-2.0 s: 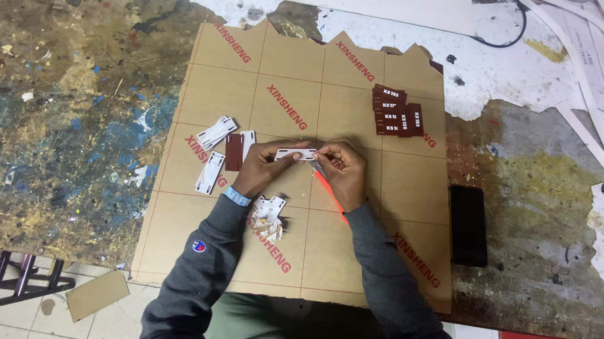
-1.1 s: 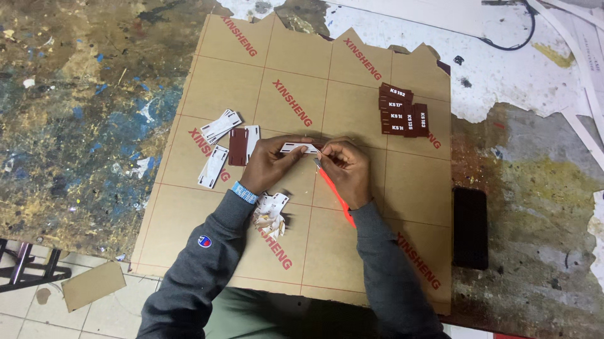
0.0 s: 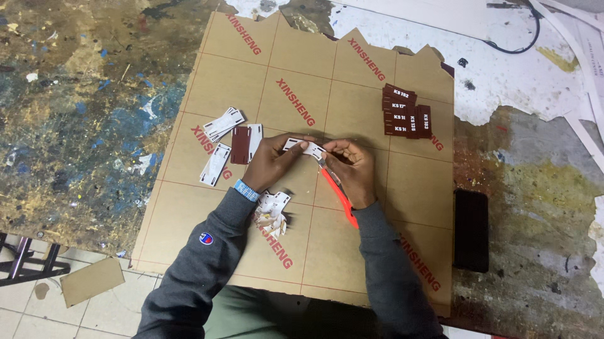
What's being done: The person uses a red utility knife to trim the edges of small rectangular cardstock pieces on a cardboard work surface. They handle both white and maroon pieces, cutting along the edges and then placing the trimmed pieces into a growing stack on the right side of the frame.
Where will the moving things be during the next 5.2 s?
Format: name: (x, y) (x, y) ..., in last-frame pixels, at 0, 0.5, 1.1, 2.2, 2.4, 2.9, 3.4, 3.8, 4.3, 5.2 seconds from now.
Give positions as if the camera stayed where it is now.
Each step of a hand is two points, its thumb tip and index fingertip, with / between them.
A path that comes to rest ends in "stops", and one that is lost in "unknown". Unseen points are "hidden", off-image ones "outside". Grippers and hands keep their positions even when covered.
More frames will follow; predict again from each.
maroon tag with white lettering: (305, 146) (305, 145) (305, 145) (306, 143) (306, 142) (305, 140) (305, 139) (304, 139) (304, 140) (287, 123)
white peel-off masking film: (305, 148) (305, 147) (305, 147) (305, 147) (305, 145) (308, 146) (308, 147) (307, 148) (307, 150) (300, 193)
left hand: (308, 141)/(314, 135) (305, 142)/(313, 137) (305, 140)/(313, 136) (304, 137)/(313, 129) (302, 137)/(311, 128) (293, 136)/(311, 127) (292, 135)/(310, 128) (289, 132)/(308, 128) (288, 131)/(308, 126) (264, 114)/(285, 106)
right hand: (321, 154)/(327, 146) (316, 156)/(320, 155) (317, 154)/(319, 155) (319, 155)/(320, 157) (320, 153)/(323, 154) (322, 152)/(324, 152) (321, 153)/(322, 154) (320, 152)/(323, 153) (321, 154)/(323, 156) (301, 186)/(305, 190)

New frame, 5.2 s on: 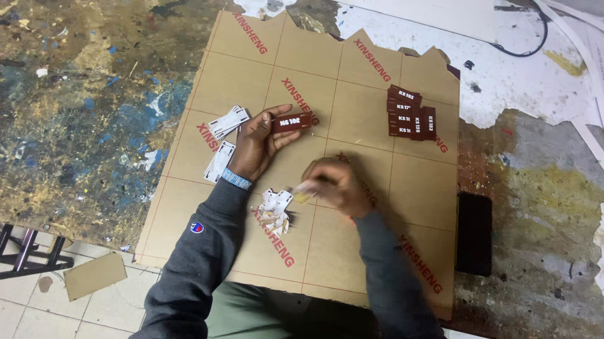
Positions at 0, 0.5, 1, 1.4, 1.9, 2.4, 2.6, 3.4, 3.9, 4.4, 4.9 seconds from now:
maroon tag with white lettering: (292, 121) (294, 124) (302, 132) (301, 127) (309, 131) (325, 141) stops
white peel-off masking film: (303, 191) (272, 207) stops
left hand: (268, 112)/(289, 105) (273, 114)/(292, 107) (295, 131)/(303, 114) (292, 127)/(299, 112) (296, 132)/(307, 116) (310, 143)/(323, 127) stops
right hand: (304, 184)/(307, 188) (279, 200)/(284, 198) (330, 150)/(329, 145) (319, 173)/(337, 166) (325, 149)/(320, 151) (325, 151)/(312, 158) stops

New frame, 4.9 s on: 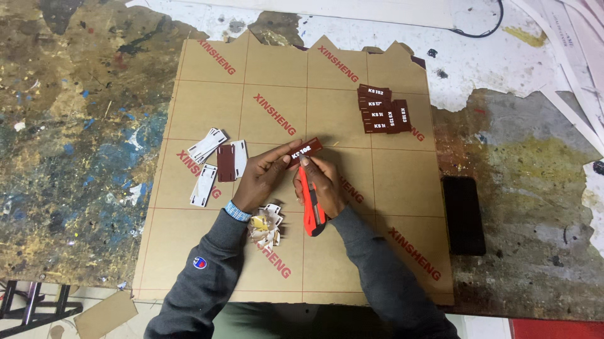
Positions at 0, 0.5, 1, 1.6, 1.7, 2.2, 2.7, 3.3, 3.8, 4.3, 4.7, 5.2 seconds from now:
red utility knife: (311, 199) (320, 187) (318, 187) (318, 188) (319, 188) (315, 193) (314, 198) stops
left hand: (289, 156)/(298, 139) (293, 160)/(300, 142) (301, 166)/(308, 143) (304, 165)/(310, 144) (301, 163)/(307, 143) (278, 150)/(286, 130) (284, 151)/(290, 133) (289, 156)/(294, 141) stops
right hand: (303, 160)/(292, 170) (304, 162)/(309, 158) (306, 168)/(309, 162) (309, 166)/(310, 162) (309, 167)/(310, 160) (300, 171)/(302, 166) (295, 171)/(293, 169) (312, 159)/(299, 172) stops

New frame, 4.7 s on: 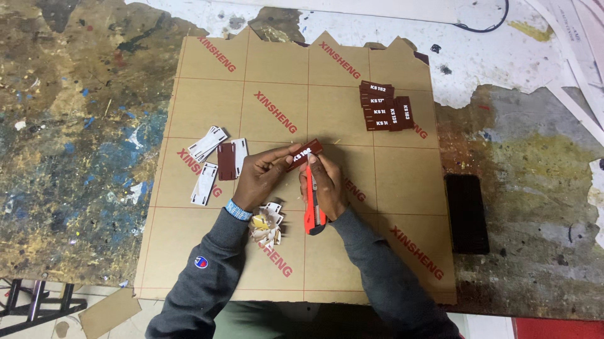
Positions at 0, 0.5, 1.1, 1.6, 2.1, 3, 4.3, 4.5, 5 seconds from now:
maroon tag with white lettering: (303, 153) (304, 154) (304, 155) (303, 154) (304, 152) (306, 152) (306, 154) (305, 154) (283, 139)
left hand: (293, 158)/(298, 143) (292, 158)/(298, 143) (295, 161)/(301, 145) (293, 158)/(298, 142) (293, 156)/(297, 140) (297, 159)/(301, 141) (297, 160)/(305, 144) (297, 161)/(303, 147) (276, 142)/(279, 124)
right hand: (312, 156)/(299, 172) (314, 155)/(301, 172) (314, 155)/(301, 170) (315, 156)/(299, 171) (314, 154)/(299, 168) (316, 154)/(301, 168) (318, 151)/(301, 167) (321, 151)/(303, 165) (295, 168)/(298, 162)

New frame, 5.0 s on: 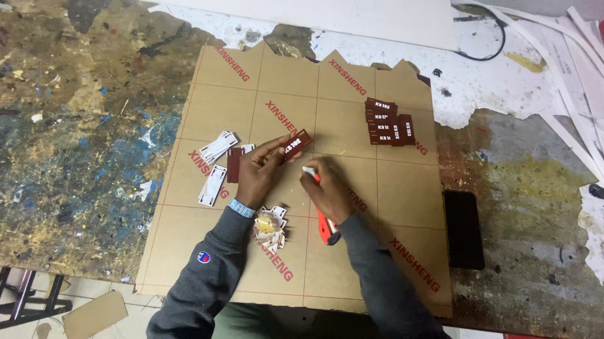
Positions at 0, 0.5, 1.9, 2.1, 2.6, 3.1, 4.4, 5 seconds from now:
maroon tag with white lettering: (294, 145) (307, 158) (313, 166) (313, 166) (312, 165) (295, 149) (282, 137) (301, 153)
red utility knife: (322, 207) (319, 214) (319, 214) (319, 214) (319, 214) (319, 214) (318, 192) (316, 200)
left hand: (288, 148)/(292, 131) (304, 161)/(310, 147) (309, 171)/(317, 160) (309, 171)/(317, 161) (307, 170)/(315, 159) (286, 149)/(295, 137) (282, 151)/(277, 123) (303, 165)/(300, 143)
right hand: (303, 174)/(305, 169) (319, 168)/(320, 162) (321, 167)/(322, 163) (322, 167)/(323, 165) (322, 167)/(323, 165) (321, 169)/(323, 163) (305, 168)/(311, 166) (313, 160)/(301, 165)

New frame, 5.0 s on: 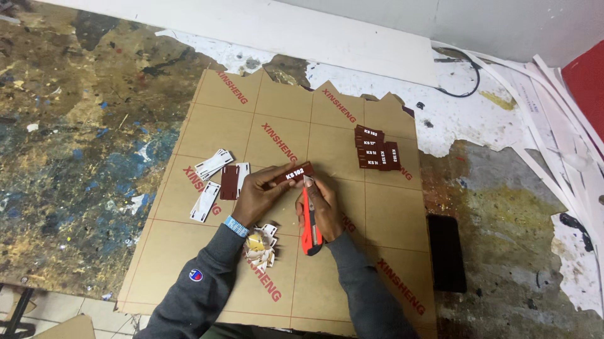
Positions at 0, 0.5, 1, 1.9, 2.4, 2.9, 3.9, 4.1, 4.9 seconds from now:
left hand: (297, 184)/(295, 163) (298, 183)/(298, 170) (297, 182)/(298, 170) (296, 180)/(296, 173) stops
right hand: (307, 180)/(295, 185) (304, 184)/(294, 193) (305, 184)/(293, 193) (303, 185)/(296, 199) (303, 185)/(298, 203) (302, 187)/(296, 203) (302, 187)/(297, 208) stops

